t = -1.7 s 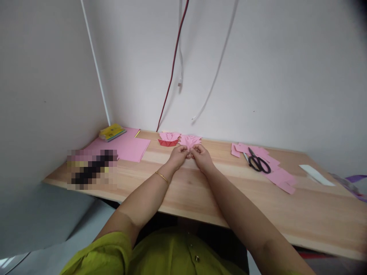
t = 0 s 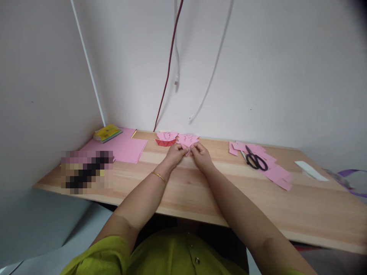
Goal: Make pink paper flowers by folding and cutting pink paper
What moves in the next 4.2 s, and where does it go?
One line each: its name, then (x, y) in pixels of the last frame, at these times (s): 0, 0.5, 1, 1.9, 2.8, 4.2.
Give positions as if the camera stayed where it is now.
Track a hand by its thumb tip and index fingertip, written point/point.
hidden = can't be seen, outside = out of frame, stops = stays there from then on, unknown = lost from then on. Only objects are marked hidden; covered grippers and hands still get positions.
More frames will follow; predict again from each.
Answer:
left hand: (191, 149)/(187, 153) (188, 149)/(186, 152) (188, 151)/(186, 155) (191, 150)/(188, 151) (179, 140)/(177, 141) (192, 150)/(187, 151)
right hand: (191, 147)/(192, 151) (195, 143)/(196, 143) (190, 153)/(190, 153) (187, 153)/(188, 156) stops

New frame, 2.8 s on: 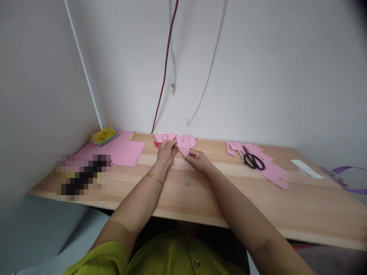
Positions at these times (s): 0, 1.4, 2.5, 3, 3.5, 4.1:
left hand: (177, 142)/(175, 143) (190, 151)/(186, 152) (189, 151)/(185, 155) (192, 153)/(185, 155) (192, 153)/(189, 155) (193, 153)/(190, 155)
right hand: (185, 156)/(186, 159) (185, 154)/(187, 157) (196, 144)/(195, 147) (192, 147)/(193, 150) (191, 148)/(193, 153) (191, 147)/(193, 153)

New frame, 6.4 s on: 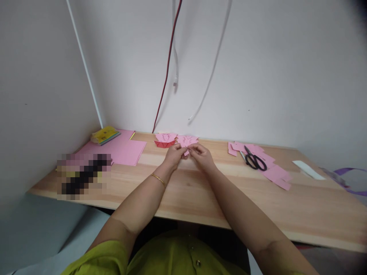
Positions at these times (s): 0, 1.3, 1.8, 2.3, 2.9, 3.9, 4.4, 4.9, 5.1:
right hand: (190, 151)/(189, 148) (193, 151)/(187, 149) (192, 149)/(192, 151) (192, 149)/(193, 151) (193, 149)/(194, 151) (194, 147)/(195, 153) (191, 152)/(192, 154) (190, 152)/(190, 154) (191, 153)/(188, 152)

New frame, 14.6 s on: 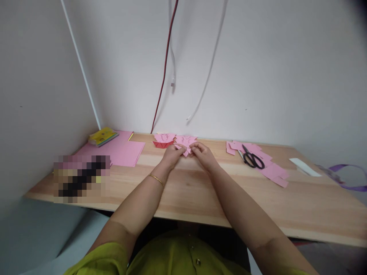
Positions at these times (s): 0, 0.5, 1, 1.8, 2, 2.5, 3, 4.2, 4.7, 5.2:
right hand: (192, 148)/(190, 148) (189, 151)/(190, 153) stops

